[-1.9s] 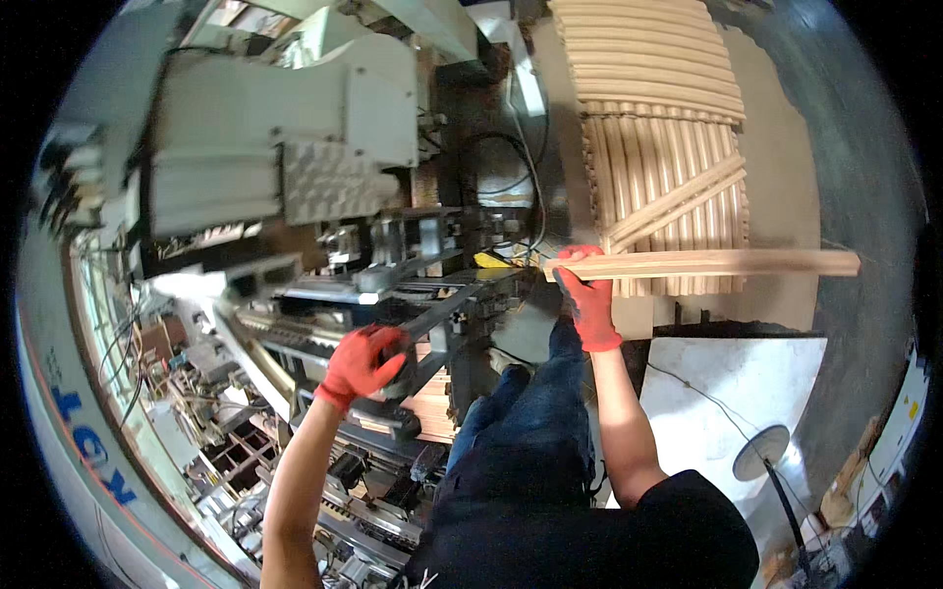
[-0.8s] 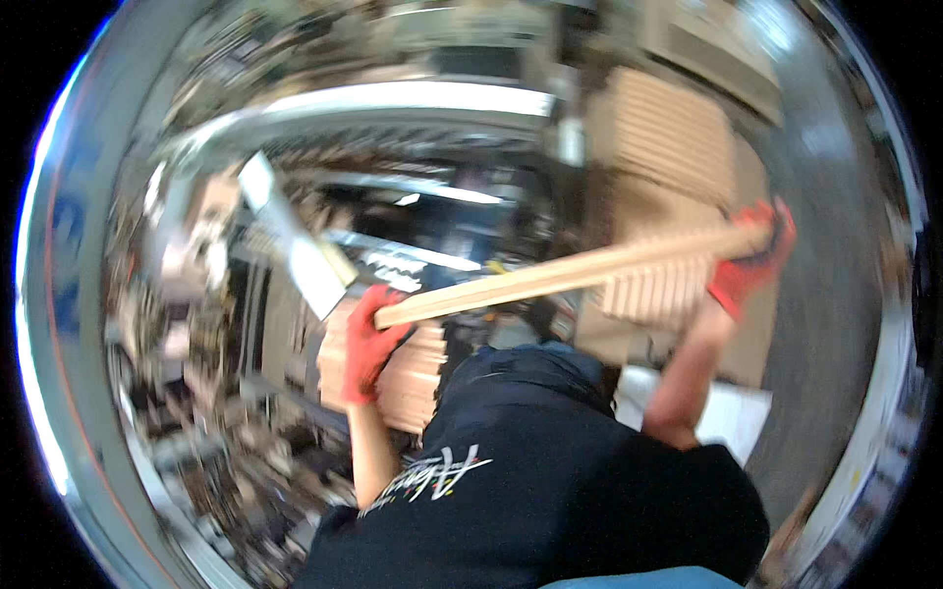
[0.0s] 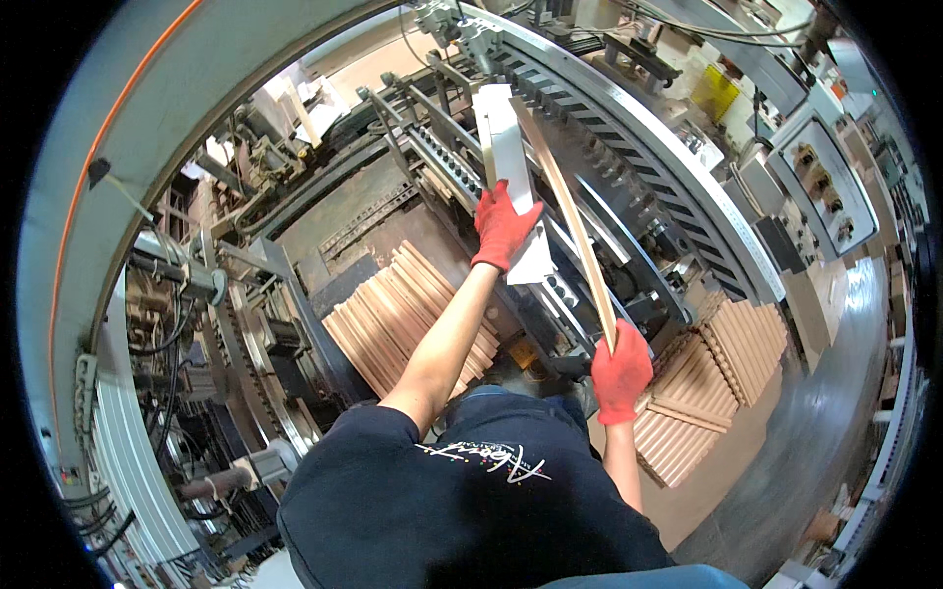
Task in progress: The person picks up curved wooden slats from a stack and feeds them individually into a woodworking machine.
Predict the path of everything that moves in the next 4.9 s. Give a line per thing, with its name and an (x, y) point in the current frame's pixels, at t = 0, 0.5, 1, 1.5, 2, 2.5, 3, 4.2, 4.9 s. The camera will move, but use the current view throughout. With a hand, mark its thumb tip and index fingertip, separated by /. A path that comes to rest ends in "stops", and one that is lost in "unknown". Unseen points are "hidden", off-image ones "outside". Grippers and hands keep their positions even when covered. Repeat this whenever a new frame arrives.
curved wooden slat: (573, 221) (551, 180) (522, 164) hidden hidden hidden hidden hidden hidden
long white jig: (511, 180) (502, 177) (491, 166) (504, 167) (539, 166) (554, 145) (565, 144) (570, 155) (568, 158)
left hand: (539, 208)/(501, 181) (517, 212)/(491, 184) (515, 203)/(487, 178) (527, 207)/(500, 178) (533, 173)/(506, 158) (581, 166)/(560, 145) (551, 120)/(518, 124) (526, 118)/(515, 129) (523, 119)/(522, 128)
right hand: (607, 339)/(620, 324) (569, 274)/(586, 255) (535, 240)/(539, 239) (545, 240)/(548, 240) (584, 236)/(584, 243) (625, 222)/(625, 235) (640, 215)/(643, 214) (632, 230)/(643, 232) (632, 229)/(636, 224)

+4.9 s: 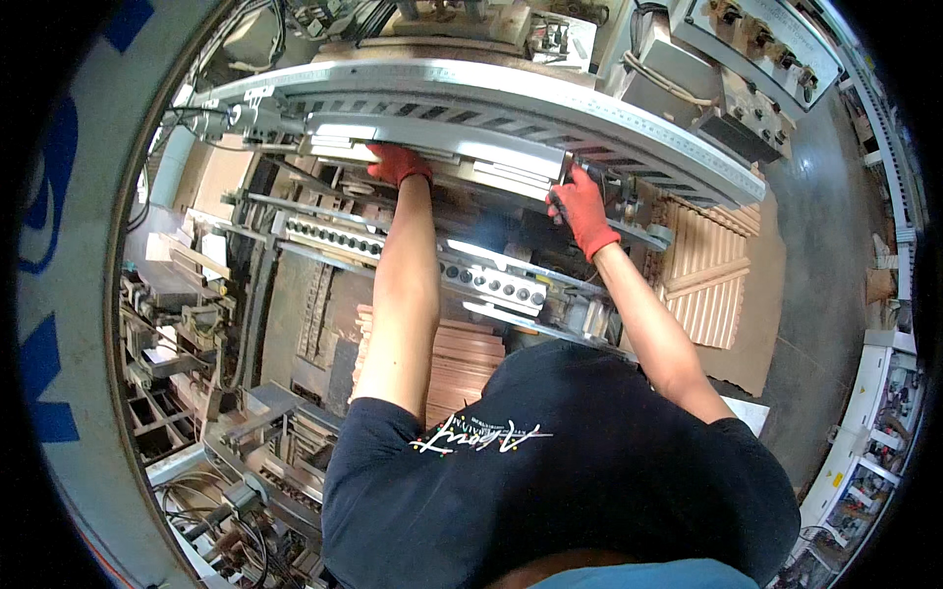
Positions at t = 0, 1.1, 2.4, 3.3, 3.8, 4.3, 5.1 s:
left hand: (368, 142)/(376, 146) (355, 160)/(369, 164) (357, 156)/(368, 165) (686, 197)/(677, 197) (687, 217)/(678, 211) (670, 214)/(656, 199) (501, 150)/(471, 175)
right hand: (553, 186)/(553, 173) (583, 296)/(586, 288) (581, 291)/(586, 288) unknown

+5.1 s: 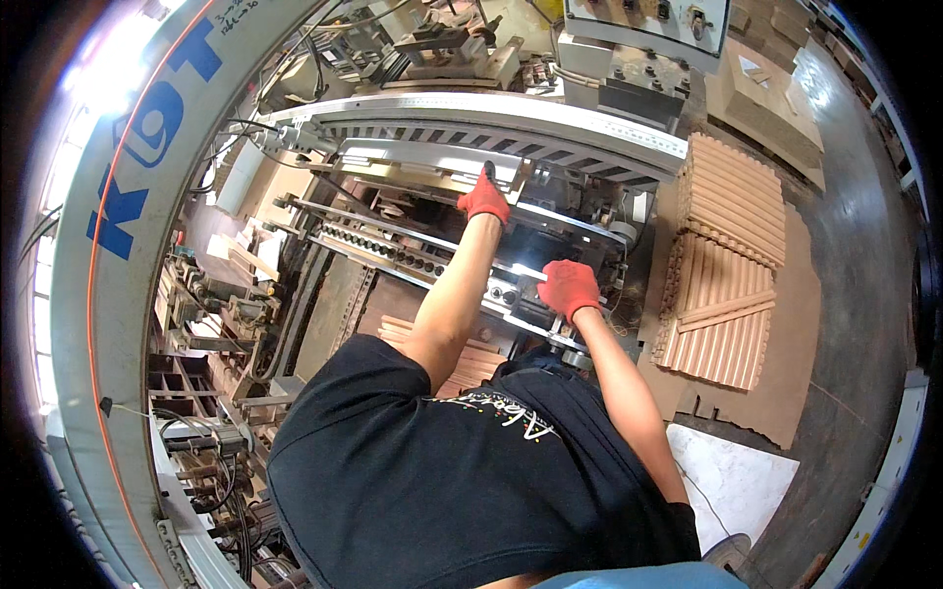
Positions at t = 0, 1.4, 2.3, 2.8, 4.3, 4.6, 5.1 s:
curved wooden slat: hidden hidden hidden (415, 226) (500, 242) (498, 245) (424, 240)
long white jig: (427, 166) (405, 207) (397, 227) (393, 228) (403, 237) stops
left hand: (488, 167)/(468, 191) (428, 234)/(428, 239) (454, 265)/(409, 258) (442, 275)/(405, 262) (531, 270)/(502, 251) (505, 262)/(519, 256) (431, 262)/(472, 261)
right hand: (543, 284)/(553, 283) (541, 279)/(549, 273) (470, 276)/(467, 267) (459, 280)/(459, 266) (558, 343)/(567, 317) (556, 346)/(562, 310) (560, 349)/(561, 320)

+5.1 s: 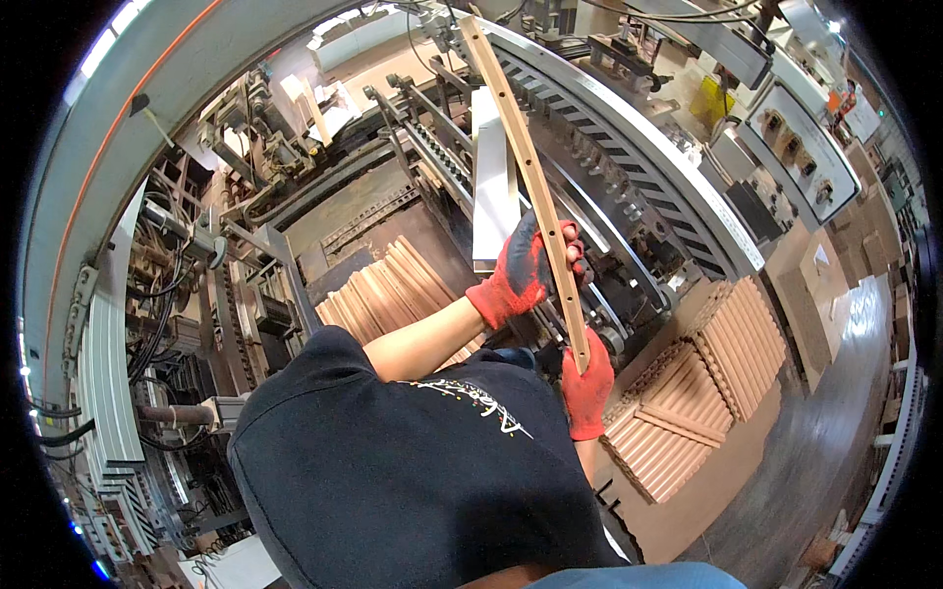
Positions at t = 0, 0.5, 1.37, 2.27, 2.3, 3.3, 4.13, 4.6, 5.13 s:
curved wooden slat: (536, 188) (522, 157) (427, 315) (417, 304) (415, 304) hidden hidden hidden hidden
left hand: (538, 206)/(571, 229) (524, 205)/(564, 212) (434, 308)/(438, 311) (456, 339)/(458, 347) (454, 339)/(455, 347) (441, 369)/(437, 377) (442, 401)/(474, 403) (471, 391)/(484, 391) (531, 382)/(526, 379)
right hand: (572, 351)/(587, 329) (565, 326)/(578, 304) (576, 339)/(590, 327) (587, 343)/(599, 338) (587, 343)/(598, 338) (566, 333)/(578, 341) (566, 335)/(575, 339) (559, 333)/(566, 335) (550, 318)/(558, 316)

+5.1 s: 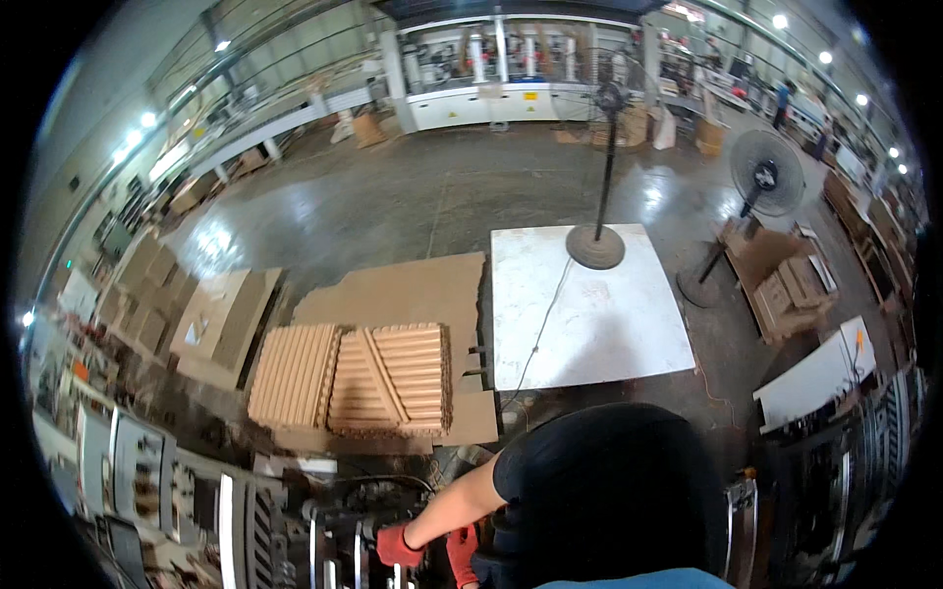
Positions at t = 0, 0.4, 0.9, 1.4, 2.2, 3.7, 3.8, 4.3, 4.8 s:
curved wooden slat: (387, 374) (387, 374) (387, 374) (387, 374) (387, 374) (387, 374) (387, 374) (390, 380) (361, 349)
left hand: (464, 525)/(467, 528) (389, 511)/(387, 508) (376, 517)/(364, 517) (357, 522)/(357, 528) (355, 513)/(363, 527) (375, 545)/(377, 546) (364, 545)/(368, 549) (362, 553)/(376, 570) (369, 555)/(368, 551)
right hand: (411, 557)/(405, 553) (409, 558)/(402, 555) (418, 556)/(412, 561) (532, 379)/(533, 387) (421, 379)/(424, 383) (435, 435)/(439, 434) (431, 425)/(435, 421) (416, 423)/(427, 418) (429, 412)/(430, 405)

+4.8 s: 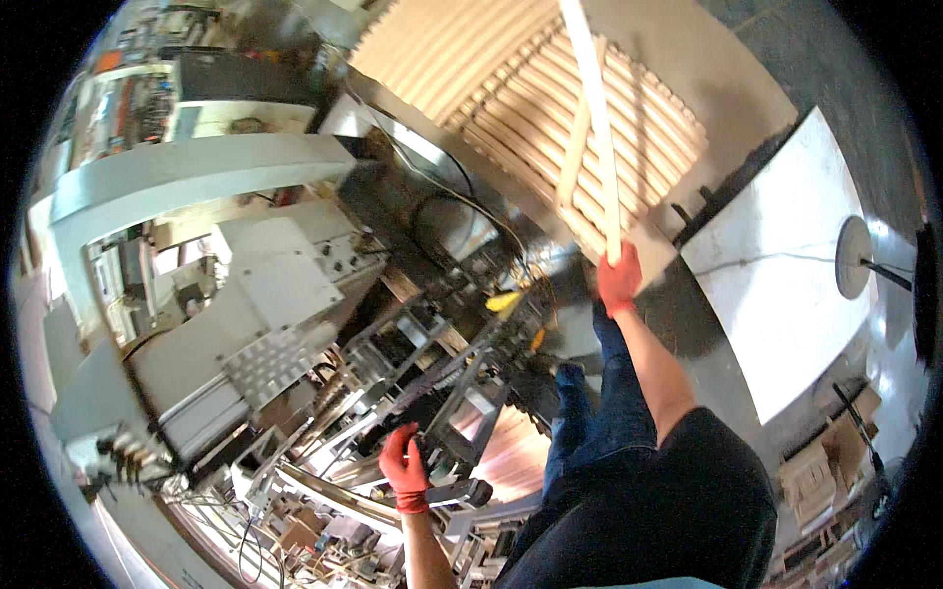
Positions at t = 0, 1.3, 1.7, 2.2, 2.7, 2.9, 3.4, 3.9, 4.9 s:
curved wooden slat: (600, 118) (362, 568) (368, 570) (339, 529) (324, 536) (322, 536) (311, 530) (322, 535) (291, 539)
left hand: (411, 441)/(412, 428) (352, 542)/(345, 549) (362, 529)/(359, 543) (362, 479)/(343, 493) (358, 475)/(349, 486) (357, 478)/(348, 486) (358, 471)/(350, 482) (357, 478)/(349, 484) (356, 486)/(345, 493)
right hand: (606, 254)/(616, 246) (404, 559)/(411, 518) (458, 562)/(427, 539) (424, 513)/(398, 505) (386, 494)/(375, 479) (379, 489)/(375, 477) (371, 477)/(368, 466) (375, 483)/(371, 475) (396, 508)/(387, 488)

